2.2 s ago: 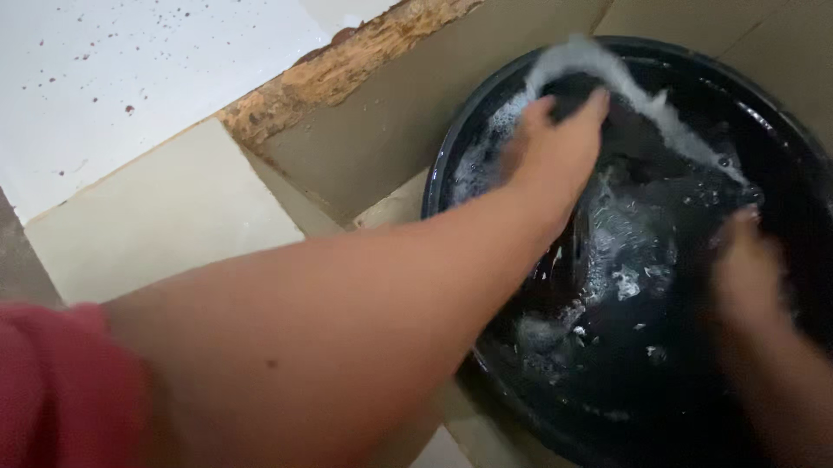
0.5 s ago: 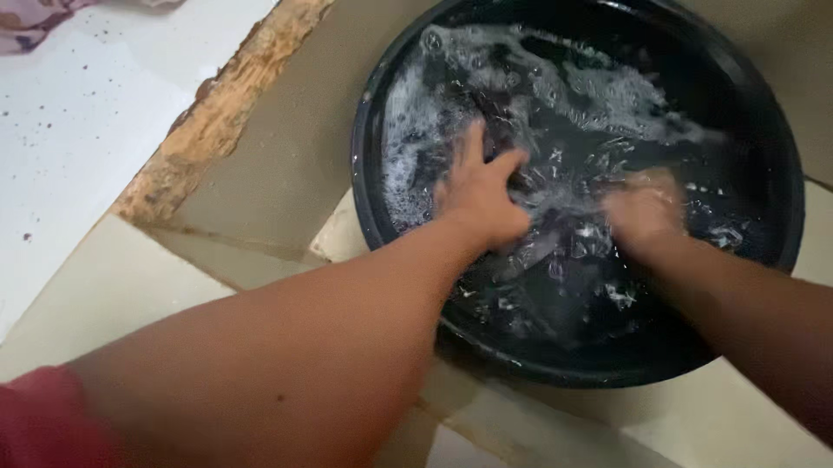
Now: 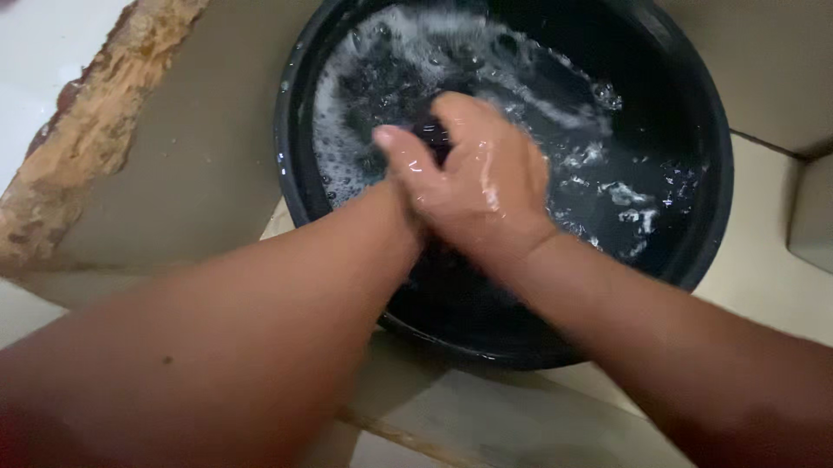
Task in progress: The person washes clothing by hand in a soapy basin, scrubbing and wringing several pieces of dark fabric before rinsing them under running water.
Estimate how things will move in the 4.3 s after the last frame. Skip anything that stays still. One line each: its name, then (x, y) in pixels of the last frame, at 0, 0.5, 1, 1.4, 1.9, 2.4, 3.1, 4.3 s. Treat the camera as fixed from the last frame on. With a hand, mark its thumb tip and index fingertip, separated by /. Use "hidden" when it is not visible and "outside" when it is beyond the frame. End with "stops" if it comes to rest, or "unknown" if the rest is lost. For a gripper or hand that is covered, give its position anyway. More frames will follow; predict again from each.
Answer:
dark wet garment: (440, 169) (469, 180) (501, 172) (484, 172) (495, 182) (513, 123) (451, 164) (486, 157)
left hand: (459, 103)/(492, 128) (485, 117)/(504, 131) (476, 171)/(450, 103) (462, 105)/(472, 114) (481, 100)/(499, 115) (445, 71)/(449, 48) (434, 160)/(471, 186) (480, 103)/(460, 128)
right hand: (398, 134)/(447, 144) (481, 134)/(493, 141) (542, 133)/(570, 129) (520, 125)/(522, 121) (492, 82)/(507, 84) (618, 31)/(630, 67) (427, 167)/(463, 191) (520, 183)/(521, 143)

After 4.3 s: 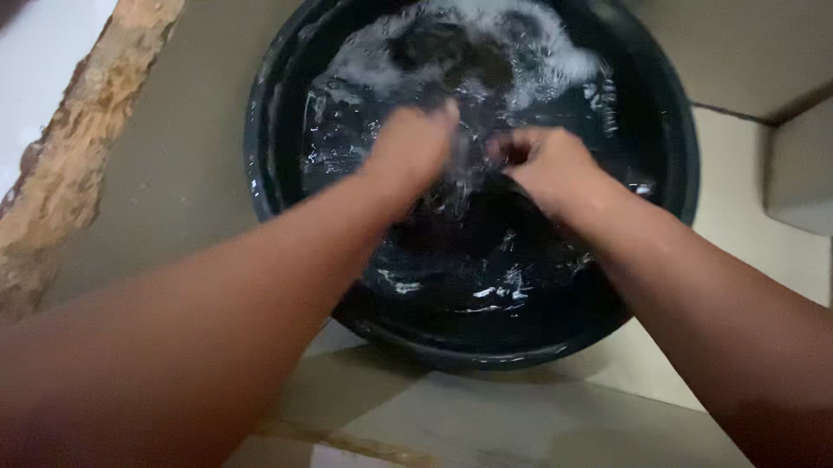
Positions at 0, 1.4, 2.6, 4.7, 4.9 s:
dark wet garment: (466, 162) (464, 211) (450, 185) (443, 222) (463, 178)
left hand: (452, 111)/(437, 137) (474, 148)/(480, 192) (407, 85)/(435, 101) (411, 140)/(366, 106) (431, 130)/(403, 100)
right hand: (504, 185)/(502, 144) (511, 193)/(531, 152) (503, 110)/(526, 108) (527, 142)/(504, 138) (501, 164)/(522, 108)

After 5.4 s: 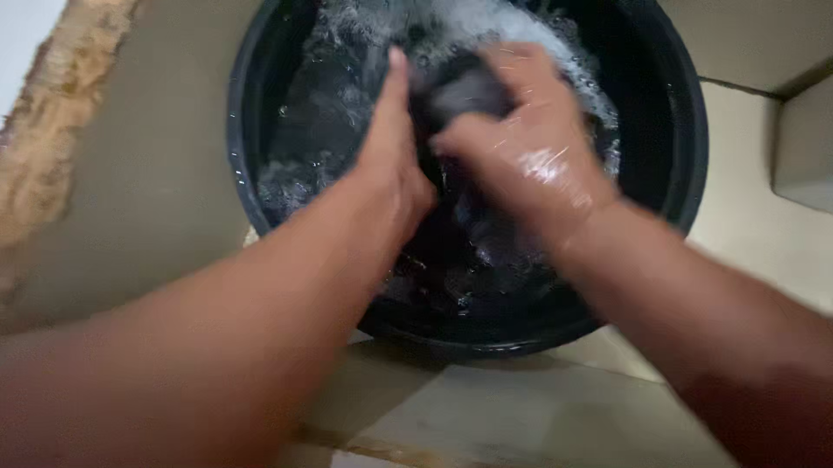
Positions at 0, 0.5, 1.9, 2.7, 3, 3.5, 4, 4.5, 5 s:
dark wet garment: (458, 137) (472, 198) (485, 152) (456, 186) (410, 166) (485, 166) outside outside (516, 12)
left hand: (437, 43)/(468, 56) (465, 125)/(486, 130) (459, 166)/(458, 118) (379, 102)/(413, 113) (422, 111)/(455, 132) (442, 26)/(438, 70) outside outside outside
right hand: (447, 139)/(463, 86) (468, 125)/(483, 122) (518, 187)/(530, 173) (486, 170)/(513, 151) (381, 173)/(414, 151) (611, 28)/(614, 58) outside outside outside

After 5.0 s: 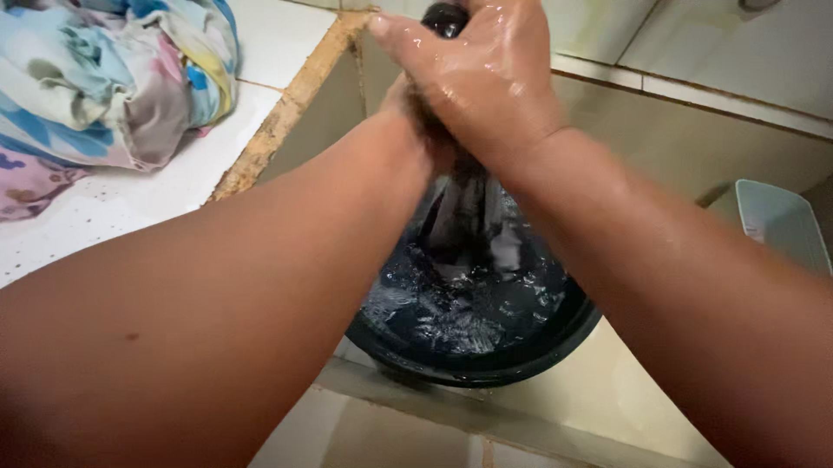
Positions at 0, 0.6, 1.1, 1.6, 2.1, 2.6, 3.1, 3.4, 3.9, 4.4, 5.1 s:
dark wet garment: (458, 162) (460, 151) (458, 170) (458, 191) (478, 210) (465, 178) (451, 194) (448, 233) (467, 222) (479, 175) (459, 226)
left hand: (471, 31)/(509, 35) (455, 47)/(473, 69) (473, 108)/(460, 100) (422, 122)/(433, 127) (458, 109)/(478, 122) (497, 193)/(496, 192) (410, 83)/(458, 118) (436, 121)/(470, 150) (446, 110)/(474, 131) (414, 44)/(459, 43) (443, 149)/(466, 163)
right hand: (424, 20)/(446, 20) (487, 35)/(503, 78) (486, 41)/(483, 78) (470, 118)/(472, 99) (469, 72)/(485, 84) (459, 67)/(474, 90) (477, 139)/(475, 128) (401, 110)/(435, 110) (457, 101)/(464, 95) (507, 186)/(476, 219) (428, 149)/(462, 166)

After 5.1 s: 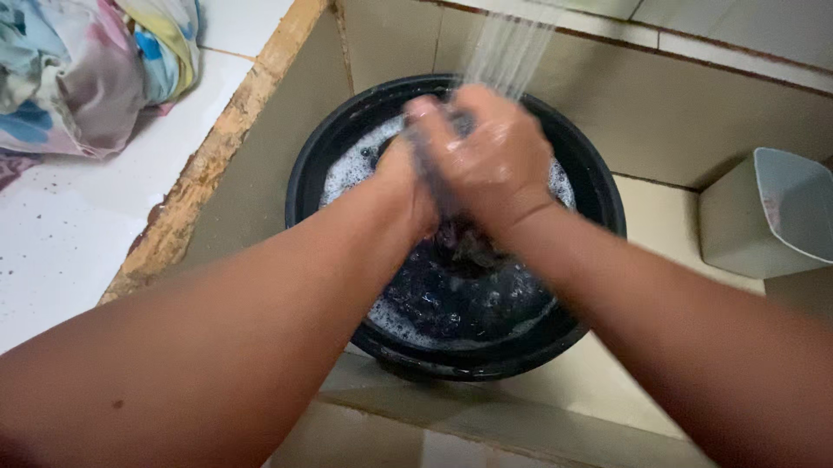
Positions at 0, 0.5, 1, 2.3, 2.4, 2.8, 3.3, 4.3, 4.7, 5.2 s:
dark wet garment: (456, 208) (473, 134) (502, 59) (488, 155) (512, 140) (507, 90) (515, 65) (510, 111) (468, 121) (422, 209)
left hand: (440, 121)/(465, 137) outside/(502, 9) outside (499, 77)/(513, 71) (524, 48)/(551, 52) outside/(491, 3) outside/(490, 16) (465, 61)/(503, 83) (531, 96)/(542, 119) (516, 124)/(523, 153)
right hand: (421, 122)/(459, 141) (445, 151)/(466, 118) outside (554, 174)/(522, 202) (548, 163)/(490, 189) (545, 86)/(502, 82) (576, 43)/(539, 40) (556, 28)/(552, 38) (438, 120)/(463, 104) (410, 213)/(423, 179)

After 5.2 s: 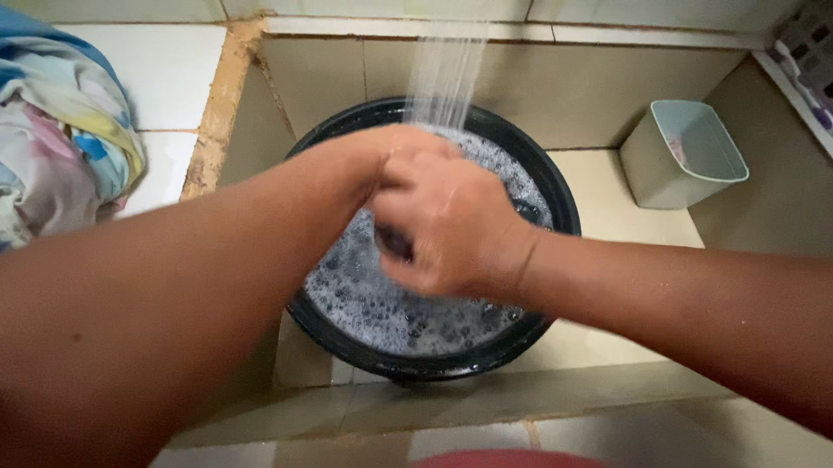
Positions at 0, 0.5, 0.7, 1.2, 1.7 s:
dark wet garment: (394, 238) (454, 136) (443, 114) (444, 90) (459, 94)
left hand: (455, 136)/(469, 158) (436, 55)/(436, 40) (480, 46)/(464, 7) (450, 3)/(455, 13) (438, 9)/(445, 23)
right hand: (386, 248)/(389, 214) (493, 117)/(440, 135) (470, 120)/(400, 148) (471, 86)/(414, 88) (494, 73)/(431, 77)

